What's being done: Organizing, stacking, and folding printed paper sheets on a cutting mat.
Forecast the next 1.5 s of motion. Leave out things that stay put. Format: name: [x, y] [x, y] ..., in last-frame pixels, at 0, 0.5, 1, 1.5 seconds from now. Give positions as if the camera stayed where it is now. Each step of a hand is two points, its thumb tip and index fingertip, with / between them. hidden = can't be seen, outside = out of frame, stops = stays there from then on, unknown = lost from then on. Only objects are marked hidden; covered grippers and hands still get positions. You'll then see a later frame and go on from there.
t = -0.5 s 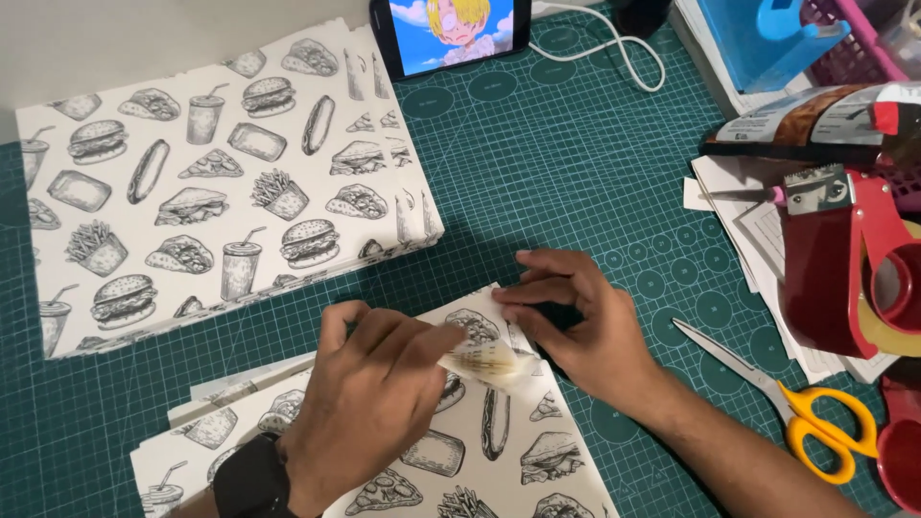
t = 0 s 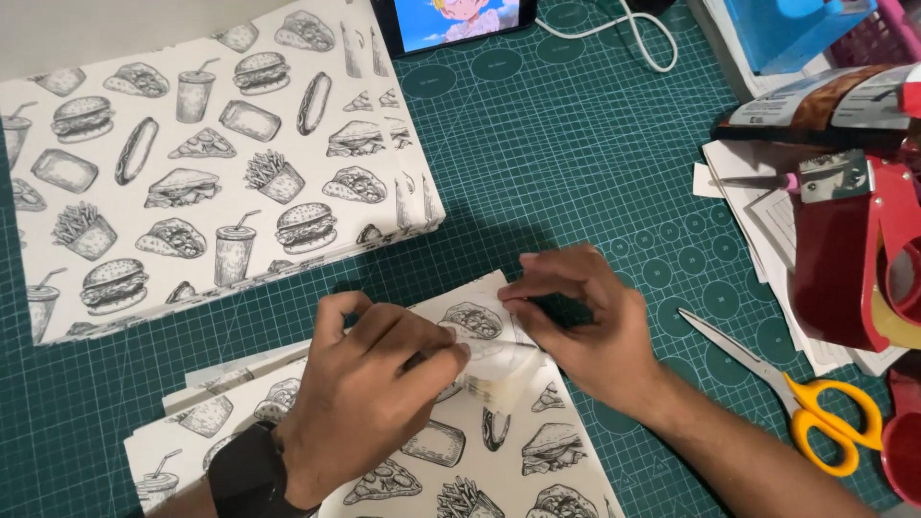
small translucent paper piece: [498, 373] [480, 366] [475, 381] [487, 392]
left hand: [451, 342]/[453, 362] [450, 352]/[460, 346] [440, 359]/[446, 330] [430, 374]/[459, 376]
right hand: [512, 311]/[528, 263] [510, 375]/[518, 354] [500, 425]/[517, 392] [521, 425]/[543, 421]

